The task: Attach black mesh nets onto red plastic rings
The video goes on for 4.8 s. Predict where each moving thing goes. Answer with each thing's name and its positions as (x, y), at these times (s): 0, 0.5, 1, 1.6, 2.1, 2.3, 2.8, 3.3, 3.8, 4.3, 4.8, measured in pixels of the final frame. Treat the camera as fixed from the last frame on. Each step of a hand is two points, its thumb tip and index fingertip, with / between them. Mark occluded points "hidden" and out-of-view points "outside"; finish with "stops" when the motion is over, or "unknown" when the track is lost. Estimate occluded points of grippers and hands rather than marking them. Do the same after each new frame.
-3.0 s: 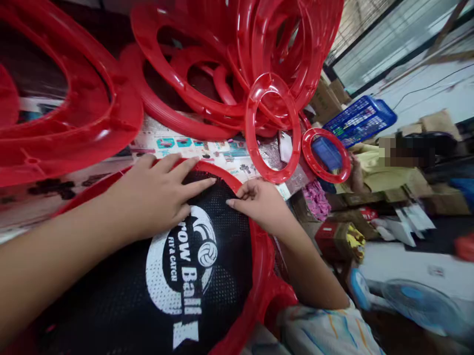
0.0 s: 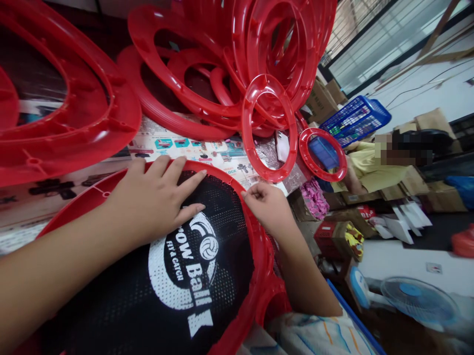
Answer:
right hand: (243, 195)/(247, 204) (240, 212)/(248, 225) (246, 199)/(249, 206) (244, 236)/(253, 251) (251, 224)/(257, 230) (258, 224)/(258, 228) (256, 224)/(256, 229) (255, 225)/(258, 232) (251, 244)/(256, 254) (255, 239)/(263, 251) (256, 244)/(260, 254)

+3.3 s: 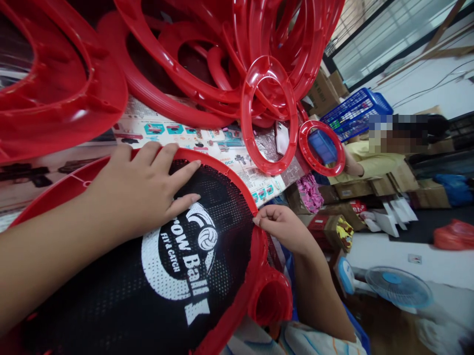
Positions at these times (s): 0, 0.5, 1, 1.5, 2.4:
right hand: (252, 218)/(255, 225) (248, 237)/(253, 247) (252, 232)/(259, 244) (253, 236)/(256, 246) (256, 209)/(256, 217)

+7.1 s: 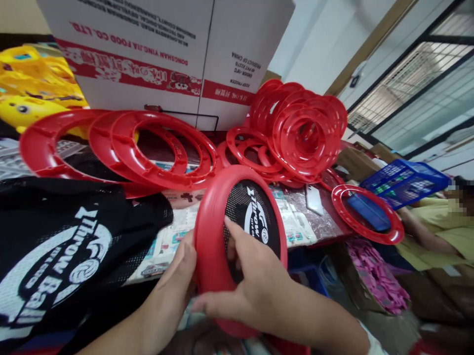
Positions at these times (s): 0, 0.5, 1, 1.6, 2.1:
red plastic ring with pegs: (243, 247) (247, 236) (252, 218) (256, 208) (254, 204)
black printed mesh net: (247, 227) (256, 224) (261, 223) hidden hidden
red ribbed plastic ring: (237, 248) (253, 232) (270, 214) (266, 205) (263, 199)
left hand: (199, 236)/(209, 220) (248, 239)/(251, 226) (262, 255)/(257, 227) (263, 255)/(260, 220) (260, 247)/(257, 223)

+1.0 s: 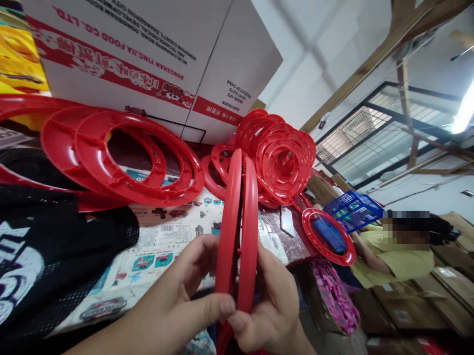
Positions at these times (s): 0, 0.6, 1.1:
red plastic ring with pegs: (229, 242) (234, 231) (233, 226)
red ribbed plastic ring: (249, 242) (246, 232) (244, 225)

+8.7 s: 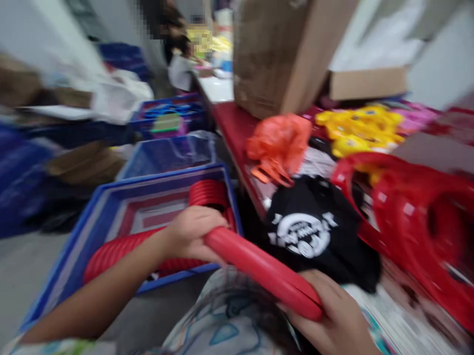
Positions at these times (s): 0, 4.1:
red plastic ring with pegs: (261, 276) (270, 262)
red ribbed plastic ring: (264, 266) (267, 244)
right hand: (292, 300)/(288, 293) (280, 312)/(286, 293)

